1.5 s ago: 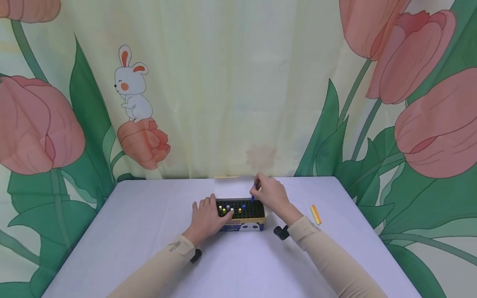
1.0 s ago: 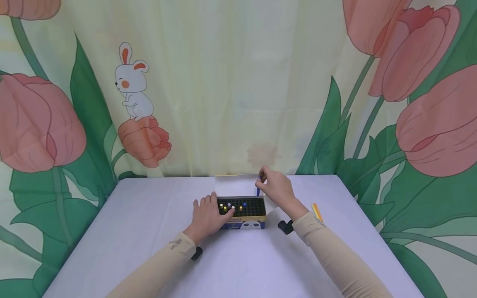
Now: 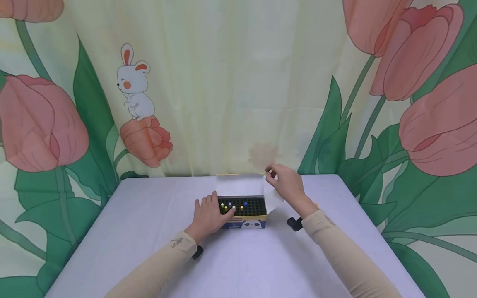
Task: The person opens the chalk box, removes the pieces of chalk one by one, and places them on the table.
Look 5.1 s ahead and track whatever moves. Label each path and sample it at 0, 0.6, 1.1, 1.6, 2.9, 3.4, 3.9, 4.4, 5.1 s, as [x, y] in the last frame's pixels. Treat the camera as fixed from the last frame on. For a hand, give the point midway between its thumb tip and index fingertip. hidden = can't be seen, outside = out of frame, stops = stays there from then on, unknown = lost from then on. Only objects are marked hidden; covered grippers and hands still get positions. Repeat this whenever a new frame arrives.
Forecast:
blue chalk stick: hidden hidden hidden [295, 198] [307, 215] [309, 216] [312, 215] stops
right hand: [270, 174] [281, 173] [286, 177] [293, 186] [309, 207] [310, 207] [313, 207] [308, 200] [278, 177]

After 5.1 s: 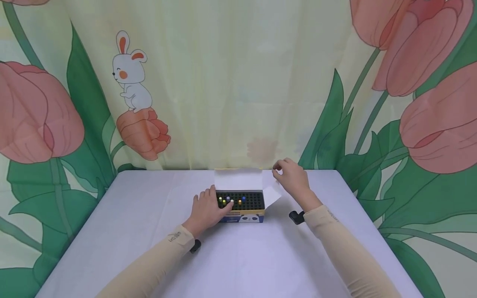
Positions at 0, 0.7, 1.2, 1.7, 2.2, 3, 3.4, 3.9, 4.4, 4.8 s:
right hand: [277, 172] [259, 190] [252, 200] [250, 201] [247, 201] [247, 200] [249, 195] [248, 193] [250, 189] [251, 186]

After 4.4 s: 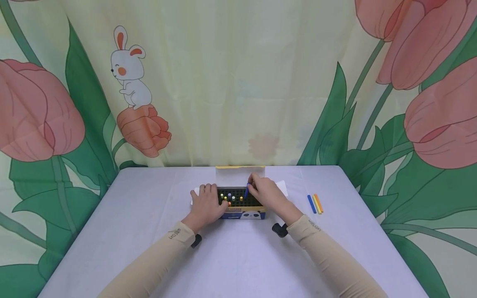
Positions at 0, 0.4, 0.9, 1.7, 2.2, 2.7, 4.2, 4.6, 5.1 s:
blue chalk stick: [247, 192] [247, 189] [254, 180] [270, 180] [276, 183] [285, 185] [304, 209] stops
right hand: [251, 186] [252, 183] [260, 173] [270, 167] [274, 169] [286, 171] [303, 199] [306, 200] [308, 199]

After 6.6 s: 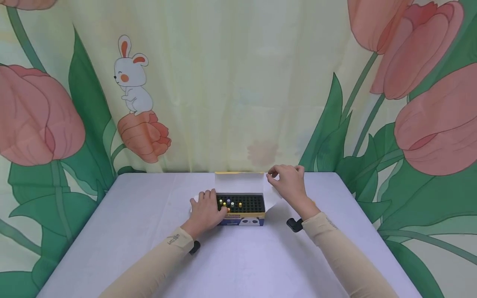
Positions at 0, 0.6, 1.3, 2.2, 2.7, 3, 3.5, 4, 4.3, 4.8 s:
right hand: [271, 176] [263, 186] [248, 199] [243, 207] [243, 206] [243, 206] [242, 203] [242, 200] [242, 197] [243, 194]

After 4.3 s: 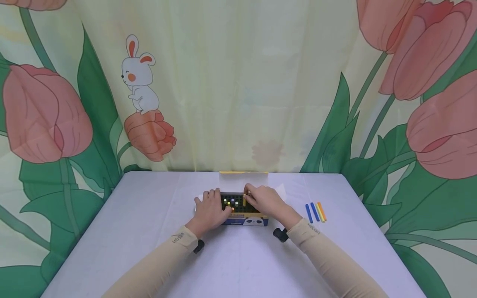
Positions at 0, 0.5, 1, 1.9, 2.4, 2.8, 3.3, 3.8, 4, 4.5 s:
yellow chalk stick: [244, 200] [245, 199] [248, 193] [262, 185] [271, 187] [280, 188] [288, 190] [293, 193] [296, 196] [300, 204]
right hand: [247, 198] [248, 194] [251, 187] [262, 177] [269, 176] [277, 174] [287, 176] [293, 182] [295, 185] [300, 194]

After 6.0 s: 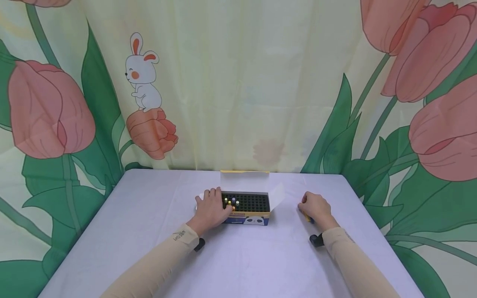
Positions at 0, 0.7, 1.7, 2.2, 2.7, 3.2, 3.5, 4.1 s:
right hand: [306, 206] [306, 204] [275, 178] [266, 181] [254, 197] [244, 203] [239, 205] [239, 205]

